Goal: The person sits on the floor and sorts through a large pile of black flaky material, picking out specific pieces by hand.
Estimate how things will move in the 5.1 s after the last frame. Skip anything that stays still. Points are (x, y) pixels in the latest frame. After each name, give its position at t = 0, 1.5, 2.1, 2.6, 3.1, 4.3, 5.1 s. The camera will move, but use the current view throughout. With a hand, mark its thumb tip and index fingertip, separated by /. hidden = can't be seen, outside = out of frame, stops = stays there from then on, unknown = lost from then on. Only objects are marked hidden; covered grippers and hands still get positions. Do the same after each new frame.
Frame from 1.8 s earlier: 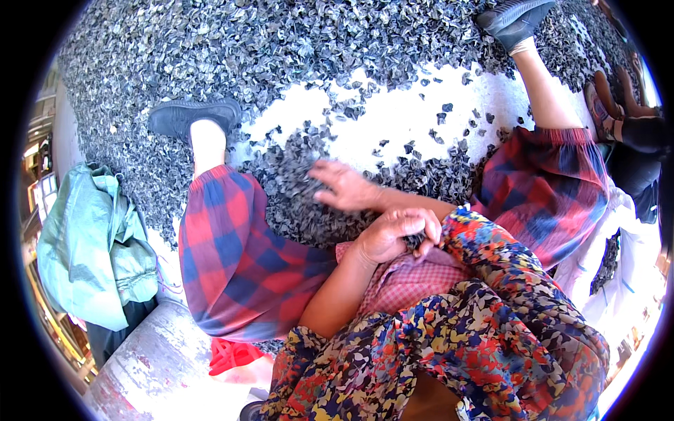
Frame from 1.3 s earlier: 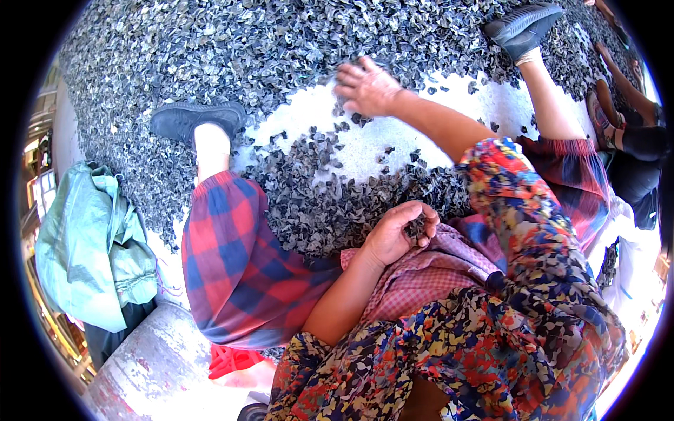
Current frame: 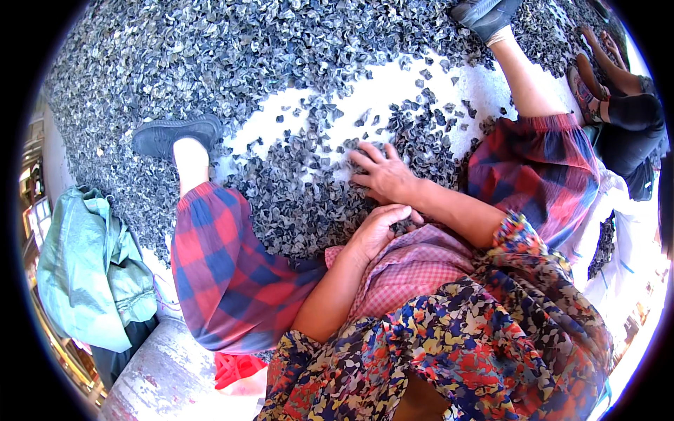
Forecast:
handful of black flakes: (402, 226) (393, 222) (395, 222) (396, 229) (389, 222) hidden (415, 240)
left hand: (408, 209)/(417, 218) (399, 201)/(405, 212) (399, 200)/(407, 207) (407, 215)/(414, 212) (393, 199)/(402, 200) (426, 232)/(428, 240) (425, 229)/(429, 237)
right hand: (371, 187)/(356, 173) (394, 141)/(389, 134) (429, 122)/(425, 114) (414, 162)/(409, 153) (415, 158)/(410, 156) (304, 116)/(302, 99) (349, 173)/(338, 167)

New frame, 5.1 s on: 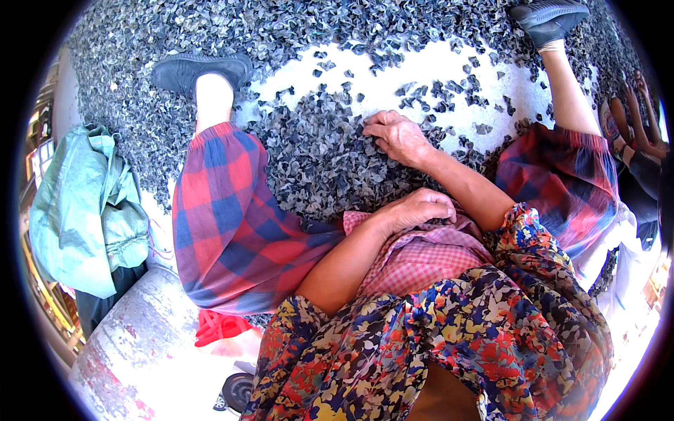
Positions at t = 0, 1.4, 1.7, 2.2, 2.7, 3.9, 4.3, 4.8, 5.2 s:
handful of black flakes: (437, 222) (434, 210) (415, 186) (422, 190) (431, 199) (427, 208) (426, 211) (424, 210) (426, 217)
left hand: (450, 213)/(451, 222) (447, 198)/(450, 207) (412, 156)/(430, 171) (426, 166)/(439, 175) (442, 177)/(450, 188) (443, 193)/(447, 201) (442, 197)/(447, 204) (440, 196)/(443, 209) (442, 209)/(445, 214)
right hand: (380, 140)/(370, 132) (384, 139)/(378, 134) (403, 136)/(395, 130) (342, 80)/(332, 65) (418, 78)/(416, 56) (422, 110)/(420, 91) (430, 173)/(420, 154) (480, 127)/(477, 118) (455, 158)/(436, 151)

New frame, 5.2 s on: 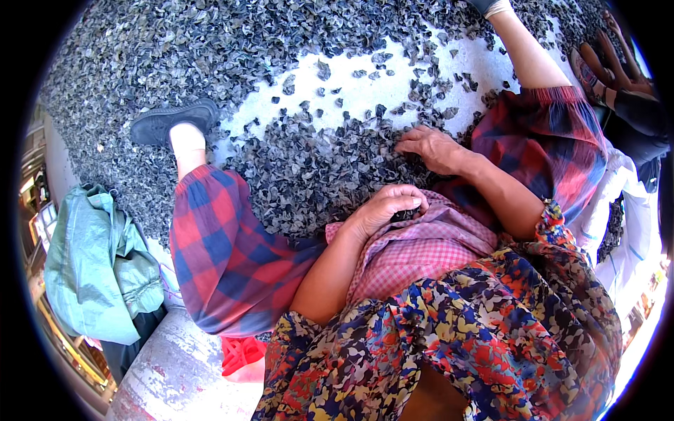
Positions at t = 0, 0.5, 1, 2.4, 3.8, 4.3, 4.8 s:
left hand: (419, 203)/(424, 207) (421, 212)/(428, 216) (420, 204)/(426, 210) (411, 184)/(419, 192) stops
right hand: (427, 148)/(406, 146) (431, 73)/(429, 55) (418, 164)/(413, 148) (411, 146)/(408, 137) (433, 87)/(428, 84) (423, 61)/(409, 44) (428, 75)/(420, 64)

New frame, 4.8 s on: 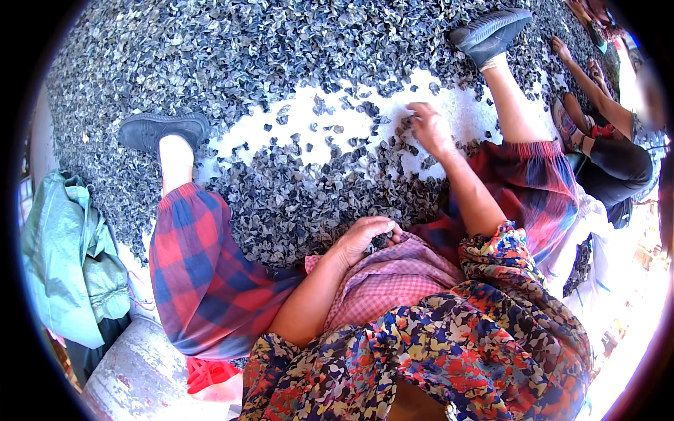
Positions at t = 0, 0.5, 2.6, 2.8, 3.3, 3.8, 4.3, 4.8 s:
handful of black flakes: (379, 241) (382, 240) (374, 234) (352, 212) (353, 211) (344, 203) (356, 211) (351, 212)
left hand: (393, 224)/(399, 232) (392, 224)/(399, 232) (381, 212)/(391, 220) (350, 190)/(365, 194) (346, 187)/(361, 191) (327, 183)/(347, 178) (343, 190)/(363, 191) (340, 189)/(357, 193)
right hand: (414, 121)/(408, 109) (403, 168)/(401, 168) (375, 120)/(380, 114) (372, 138)/(374, 135) (373, 136)/(372, 125) (340, 158)/(340, 149) (364, 117)/(359, 97) (413, 168)/(411, 163)

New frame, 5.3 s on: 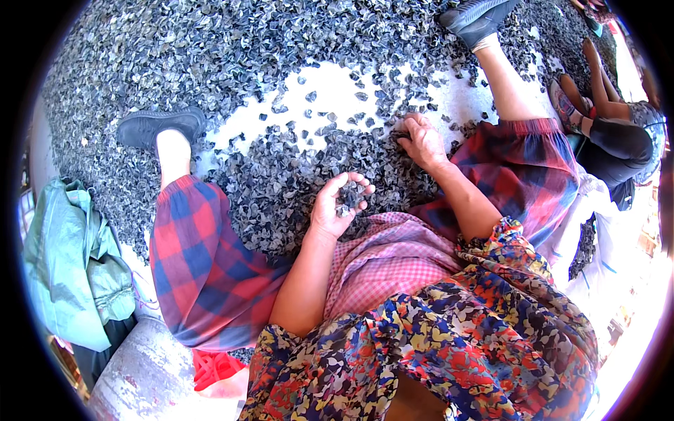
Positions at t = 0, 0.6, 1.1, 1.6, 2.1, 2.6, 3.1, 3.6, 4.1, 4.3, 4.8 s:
handful of black flakes: (351, 196) (375, 216) (385, 231) (386, 231) (384, 226) (366, 203) (364, 198) (352, 187) (358, 171) (452, 145) hidden
left hand: (342, 175)/(356, 177) (373, 192)/(392, 196) (392, 209)/(408, 215) (393, 211)/(409, 216) (390, 206)/(407, 210) (362, 178)/(378, 181) (353, 174)/(373, 176) (337, 165)/(357, 165) (345, 146)/(364, 148) (450, 113)/(469, 125) (609, 197)/(597, 195)
right hand: (402, 142)/(403, 125) (378, 155)/(381, 129) (376, 77)/(385, 57) (378, 161)/(373, 160) (350, 138)/(345, 131) (372, 130)/(368, 131) (359, 112)/(351, 99) (365, 146)/(360, 139) (411, 157)/(405, 155) (399, 150)/(396, 145) (397, 153)/(392, 145)

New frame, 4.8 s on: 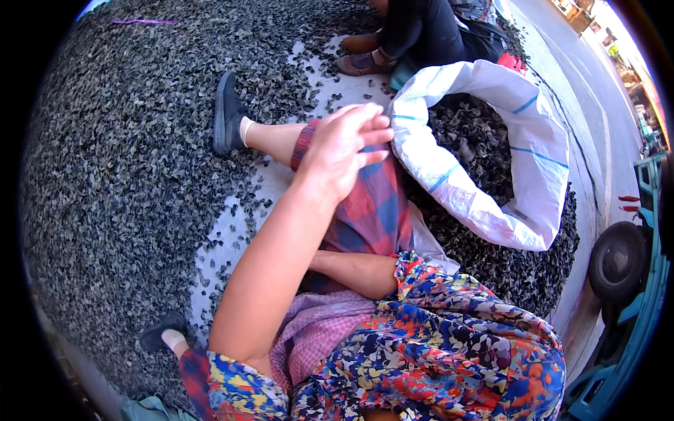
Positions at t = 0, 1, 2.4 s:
left hand: (374, 99)/(385, 109) (148, 320)/(151, 313) (216, 319)/(202, 313)
right hand: (267, 259)/(264, 255) (277, 205)/(278, 200) (276, 278)/(261, 256)

